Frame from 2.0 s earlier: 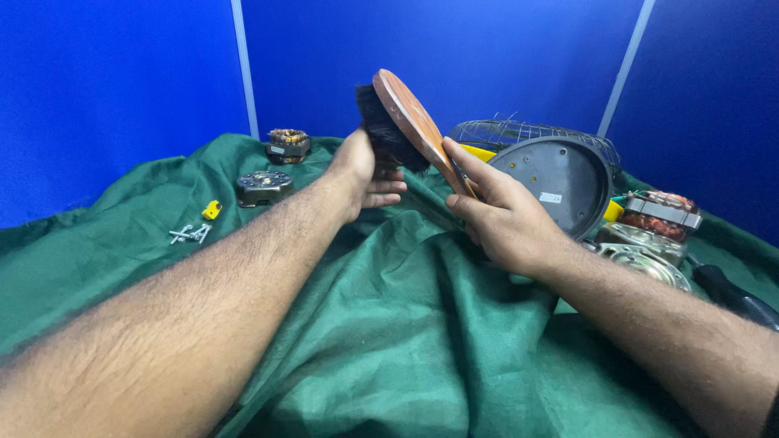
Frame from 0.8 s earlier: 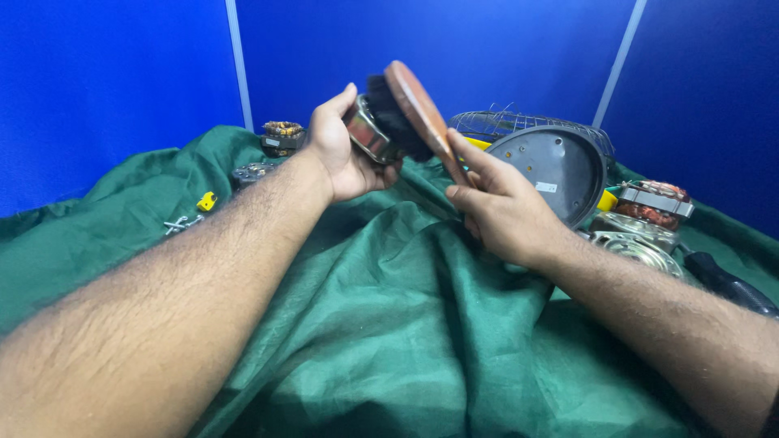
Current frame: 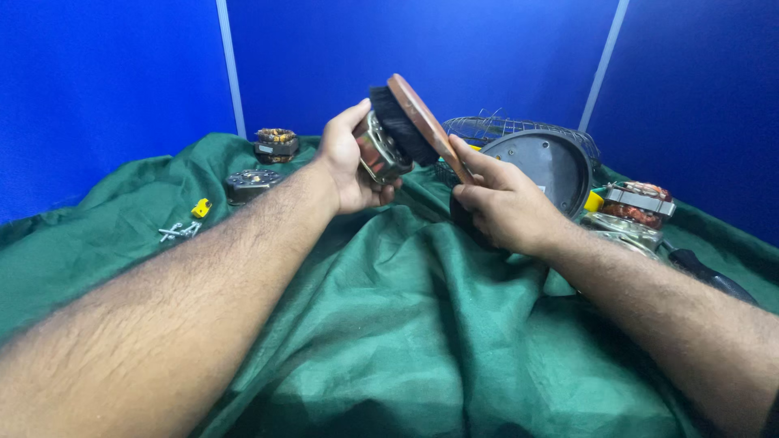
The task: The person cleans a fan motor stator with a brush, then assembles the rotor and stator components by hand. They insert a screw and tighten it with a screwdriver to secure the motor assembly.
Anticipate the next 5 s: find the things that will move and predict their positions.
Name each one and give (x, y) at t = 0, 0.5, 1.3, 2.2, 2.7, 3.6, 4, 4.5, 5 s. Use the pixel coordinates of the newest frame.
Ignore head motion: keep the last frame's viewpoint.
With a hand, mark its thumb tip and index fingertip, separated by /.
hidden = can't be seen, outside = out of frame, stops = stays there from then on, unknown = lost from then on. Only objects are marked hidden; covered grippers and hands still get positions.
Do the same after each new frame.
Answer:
wooden brush with black bristles: (426, 130) (403, 125) (389, 149) (409, 165) (419, 161) (413, 157) (411, 140) (412, 139) (335, 155)
round metal motor end cover: (380, 150) (367, 158) (349, 148) (373, 151) (299, 193) stops
stator with amber copper windings: (276, 145) (276, 145) (276, 145) (276, 145) (278, 140) (280, 134) (287, 104) (249, 58) (261, 70)
left hand: (364, 102)/(402, 143) (353, 125)/(364, 135) (311, 98)/(368, 137) (361, 82)/(371, 104) (351, 170)/(324, 143) (276, 137)/(266, 125) (301, 85)/(290, 91) (293, 51)/(295, 63) (273, 44)/(276, 54)
right hand: (457, 194)/(451, 137) (452, 193)/(436, 140) (436, 217)/(414, 157) (436, 209)/(415, 192) (451, 199)/(425, 180) (445, 193)/(415, 166) (447, 186)/(422, 147) (449, 190)/(426, 148) (353, 185)/(343, 159)

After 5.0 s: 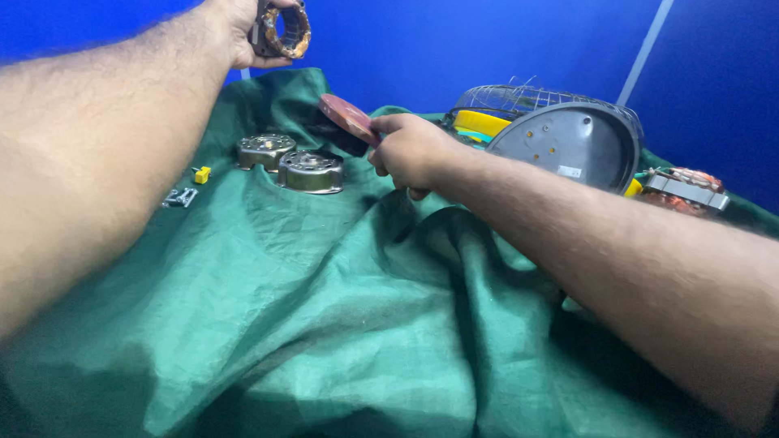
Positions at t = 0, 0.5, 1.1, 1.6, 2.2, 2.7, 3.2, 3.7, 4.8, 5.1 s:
wooden brush with black bristles: (355, 127) (365, 106) (437, 91) (460, 118) (452, 111) (444, 107) (440, 103) (459, 98) (467, 89) (466, 85)
stator with amber copper windings: (281, 29) (292, 35) (381, 115) (395, 134) (389, 134) (370, 105) (373, 109) (406, 127) (397, 103) (392, 105)
left hand: outside/(298, 13) outside/(306, 10) (373, 57)/(399, 85) (367, 51)/(391, 104) (362, 49)/(403, 101) (358, 46)/(389, 71) (349, 47)/(385, 77) (421, 85)/(432, 98) (394, 120)/(398, 83) (380, 103)/(404, 85)
right hand: (374, 159)/(364, 132) (377, 108)/(376, 115) (462, 159)/(460, 93) (484, 176)/(481, 123) (475, 172)/(476, 117) (485, 187)/(477, 116) (471, 181)/(470, 110) (480, 175)/(488, 107) (495, 161)/(496, 103) (503, 163)/(500, 97)

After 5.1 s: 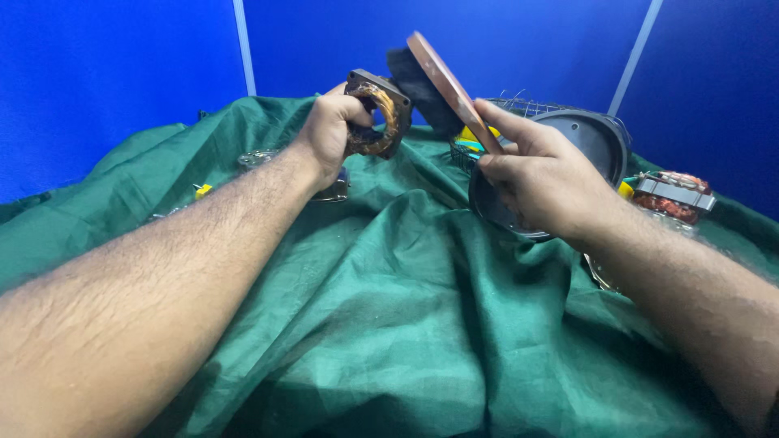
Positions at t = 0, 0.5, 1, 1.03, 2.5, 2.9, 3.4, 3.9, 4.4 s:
wooden brush with black bristles: (447, 95) (440, 109) (430, 112) (423, 108) (414, 113) (431, 108) (434, 126) (434, 187) (425, 184)
stator with amber copper windings: (376, 116) (374, 133) (360, 123) (359, 124) (361, 131) (356, 105) (339, 107) (312, 105) (245, 112)
left hand: (365, 114)/(388, 97) (362, 108)/(387, 112) (364, 100)/(380, 111) (365, 101)/(381, 112) (373, 118)/(402, 148) (358, 120)/(391, 131) (330, 105)/(340, 106) (317, 105)/(295, 93) (265, 133)/(229, 100)
right hand: (485, 168)/(480, 104) (486, 174)/(478, 113) (474, 188)/(469, 114) (473, 189)/(467, 114) (455, 185)/(442, 98) (467, 189)/(465, 113) (470, 196)/(461, 129) (449, 226)/(435, 182) (439, 239)/(424, 185)

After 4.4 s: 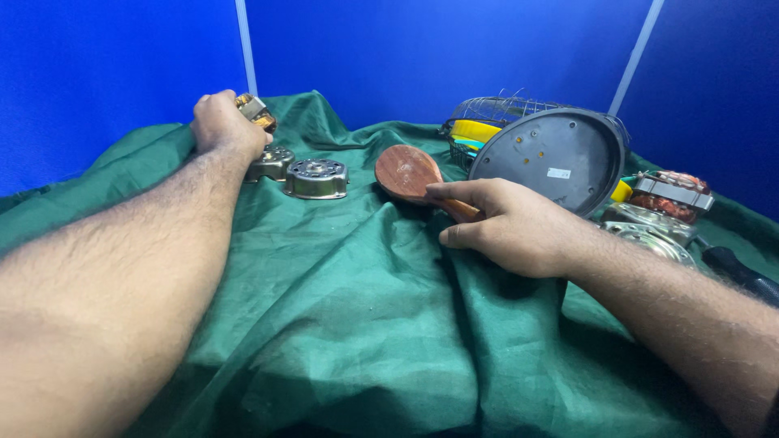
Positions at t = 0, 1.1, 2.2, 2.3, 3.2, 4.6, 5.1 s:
wooden brush with black bristles: (426, 185) (422, 182) (437, 189) (438, 191) (447, 223) (483, 294) (483, 294)
round metal motor end cover: (316, 179) (316, 179) (316, 176) (317, 178) (336, 177) (367, 207) (354, 235)
stator with amber copper windings: (252, 116) (272, 134) hidden hidden hidden (268, 143) (272, 139)
left hand: (271, 136)/(237, 104) (284, 140)/(267, 123) (336, 203)/(348, 168) (340, 199)/(345, 165) (357, 189)/(359, 142) (305, 198)/(289, 154) (274, 142)/(262, 118)
right hand: (439, 239)/(425, 186) (430, 242)/(425, 191) (440, 226)/(443, 192) (441, 224)/(443, 198) (455, 210)/(457, 182) (367, 227)/(395, 178) (375, 263)/(384, 224)

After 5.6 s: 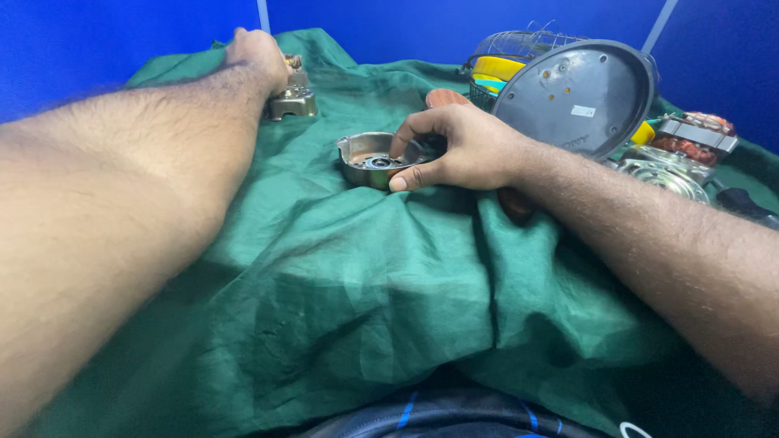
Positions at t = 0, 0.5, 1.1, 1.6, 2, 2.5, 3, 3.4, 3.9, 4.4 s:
round metal motor end cover: (379, 159) (386, 160) (391, 169) (397, 177) stops
stator with amber copper windings: (287, 71) (325, 16) (402, 91) (396, 127) (383, 137) (393, 145) (393, 144) (394, 143) (392, 147) (396, 141)
left hand: (292, 74)/(277, 59) outside (409, 69)/(394, 69) (369, 192)/(365, 112) (371, 192)/(375, 141) (368, 201)/(388, 128) (370, 201)/(392, 133) (380, 186)/(389, 141) (378, 193)/(387, 130) (385, 181)/(387, 139)
right hand: (398, 195)/(400, 160) (408, 188)/(404, 98) (429, 82)/(415, 74) (411, 116)/(396, 110) (402, 136)/(384, 116) (407, 157)/(382, 119) (407, 161)/(400, 142) (405, 179)/(391, 114) (430, 164)/(416, 92) (675, 57)/(668, 51)

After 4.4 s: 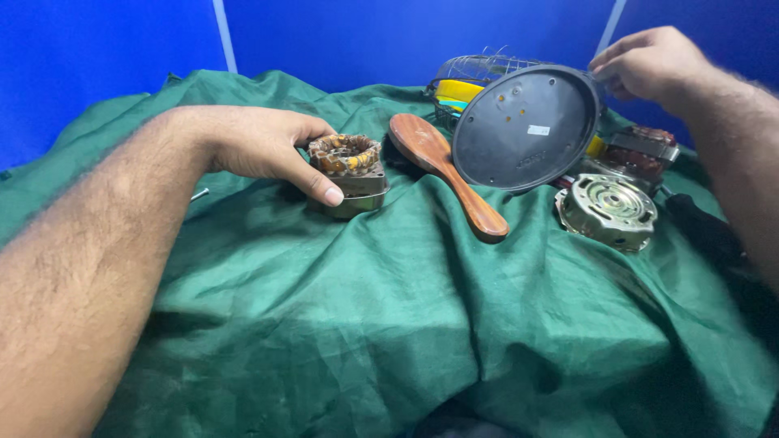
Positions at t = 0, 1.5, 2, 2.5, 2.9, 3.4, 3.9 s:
silver rotor with shaft: hidden hidden hidden hidden hidden outside (373, 30)
left hand: (338, 206)/(339, 161) (357, 157)/(357, 120) (354, 155)/(358, 129) (336, 194)/(375, 144) (330, 199)/(370, 141) (341, 198)/(335, 141) (370, 67)/(358, 34)
right hand: (603, 68)/(596, 63) (615, 142)/(614, 146) (605, 137)/(606, 143) (596, 133)/(599, 142) (591, 113)/(595, 126) outside (432, 42)/(414, 57)

